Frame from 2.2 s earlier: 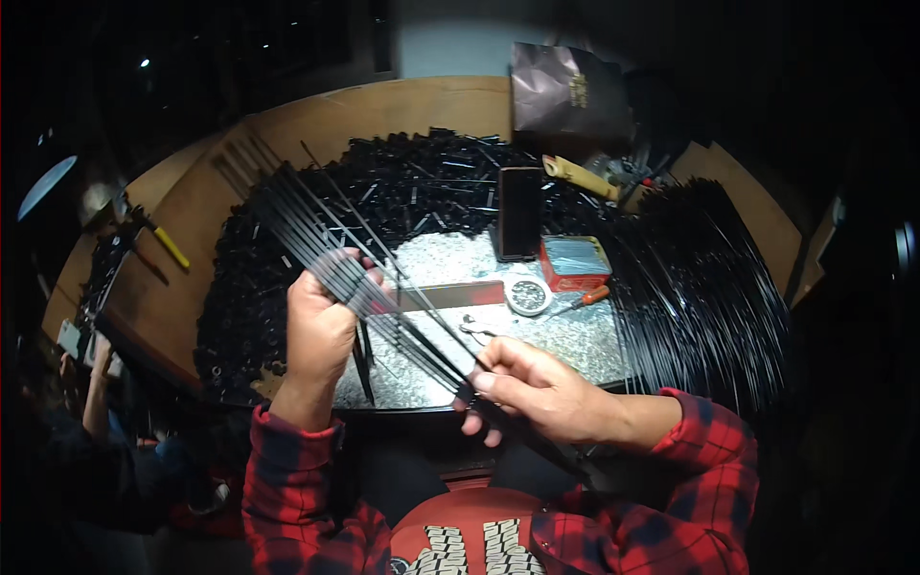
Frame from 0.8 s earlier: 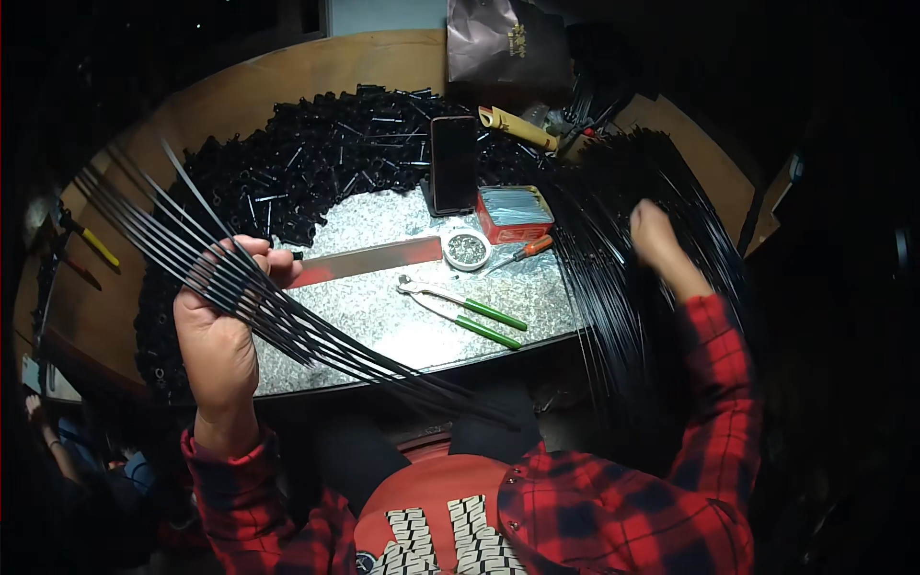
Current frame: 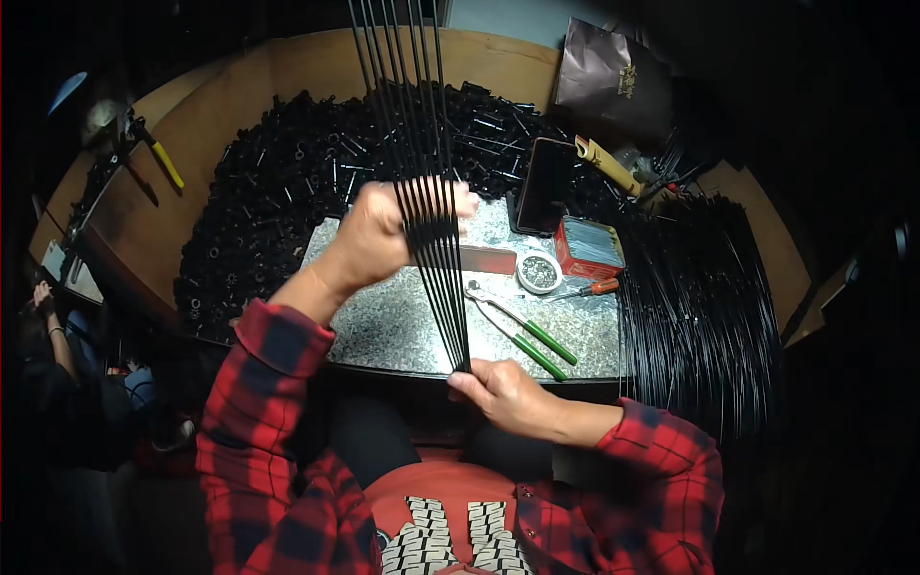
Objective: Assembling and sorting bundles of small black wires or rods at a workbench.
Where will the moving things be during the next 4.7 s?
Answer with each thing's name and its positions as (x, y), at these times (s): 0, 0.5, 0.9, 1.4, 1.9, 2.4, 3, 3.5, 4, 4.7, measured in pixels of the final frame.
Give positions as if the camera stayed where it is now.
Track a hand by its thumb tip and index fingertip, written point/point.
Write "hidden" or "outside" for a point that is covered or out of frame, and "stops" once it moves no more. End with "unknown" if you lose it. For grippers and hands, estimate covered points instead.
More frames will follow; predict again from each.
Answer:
bundle of black umbrella ribs: (428, 230) (439, 334) (437, 315) (437, 312) (433, 311) (433, 313) (432, 311) (432, 303) stops
thin metal wire: hidden hidden hidden hidden hidden hidden (467, 247) (448, 244) (435, 244) (439, 247)
left hand: (458, 238)/(472, 218) (440, 406)/(459, 339) (451, 393)/(457, 338) (447, 395)/(450, 324) (438, 388)/(446, 326) (443, 383)/(447, 323) (443, 394)/(444, 325) stops
right hand: (455, 380)/(464, 391) (443, 406)/(446, 400) (461, 438)/(465, 425) (602, 241)/(600, 233) (610, 248)/(610, 252) (608, 234)/(606, 231) (502, 254)/(496, 247) (479, 250)/(467, 238) (476, 245)/(470, 239) (480, 243)/(477, 242)

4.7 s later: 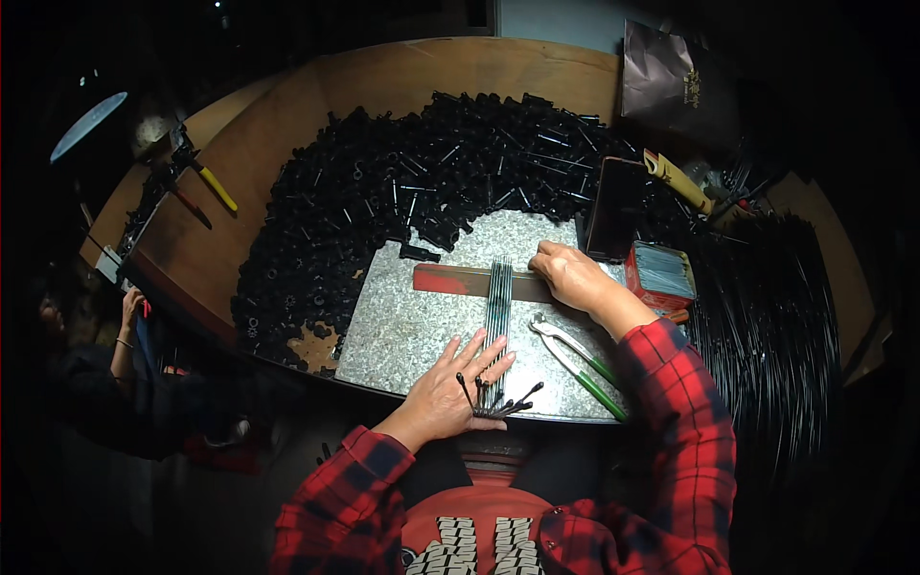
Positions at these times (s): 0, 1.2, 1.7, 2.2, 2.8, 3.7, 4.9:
right hand: (545, 270)/(543, 269) (677, 273)/(676, 272) (633, 260)/(625, 253) (547, 271)/(534, 259) (540, 270)/(524, 257) (533, 268)/(516, 253) (543, 268)/(515, 249)

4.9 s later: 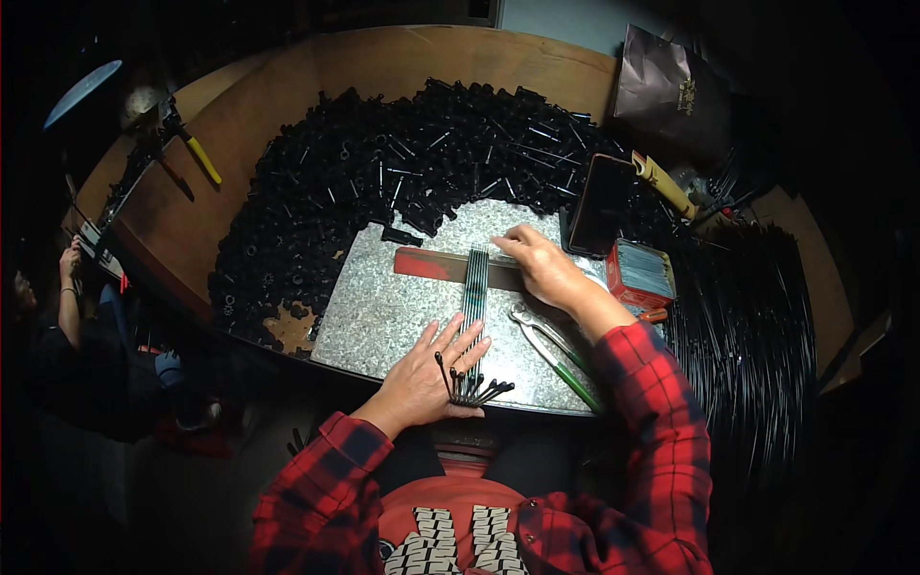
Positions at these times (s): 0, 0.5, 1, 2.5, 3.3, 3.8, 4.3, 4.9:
bundle of black umbrella ribs: (473, 322) (467, 324) (469, 338) (460, 365) (465, 376) (460, 349) (481, 417) (397, 340)
thin metal wire: hidden hidden hidden (537, 375) (520, 394) hidden hidden hidden
left hand: (476, 413)/(481, 342) (476, 411)/(482, 339) (476, 423)/(486, 323) (506, 397)/(522, 367) (513, 426)/(522, 384) (499, 436)/(511, 380) (485, 420)/(490, 363) (430, 329)/(439, 337)
right hand: (520, 259)/(493, 238) (648, 269)/(647, 271) (660, 263)/(664, 259) (586, 378)/(568, 358) (545, 400)/(534, 384) (501, 422)/(495, 400) (629, 420)/(642, 349) (656, 271)/(649, 241)

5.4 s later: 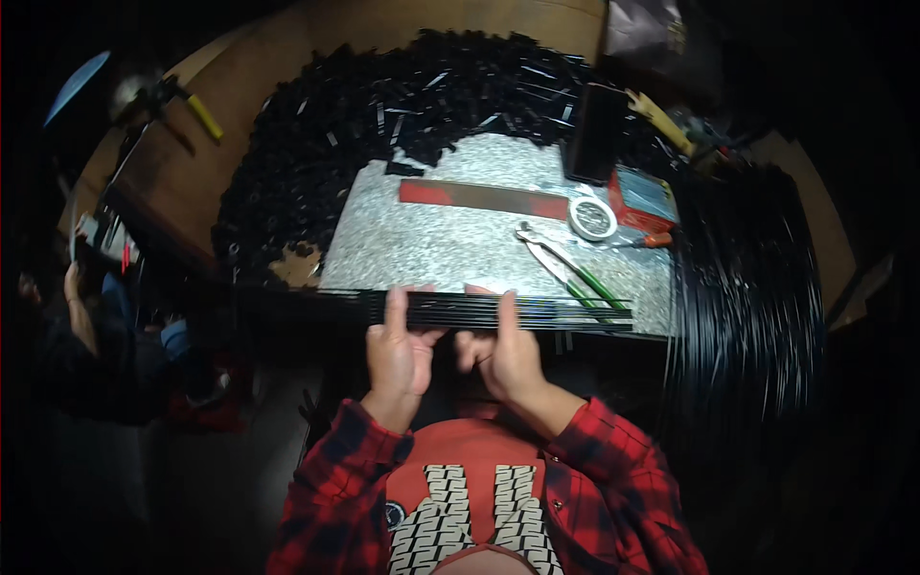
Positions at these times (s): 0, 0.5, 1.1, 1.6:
bundle of black umbrella ribs: (446, 309) (601, 224) (498, 299) (520, 346)
left hand: (397, 289)/(422, 289) (440, 342)/(489, 362) (510, 253)/(511, 187) (534, 389)/(535, 270)
right hand: (517, 291)/(469, 298) (561, 223)/(547, 254) (470, 347)/(481, 340) (493, 334)/(488, 325)

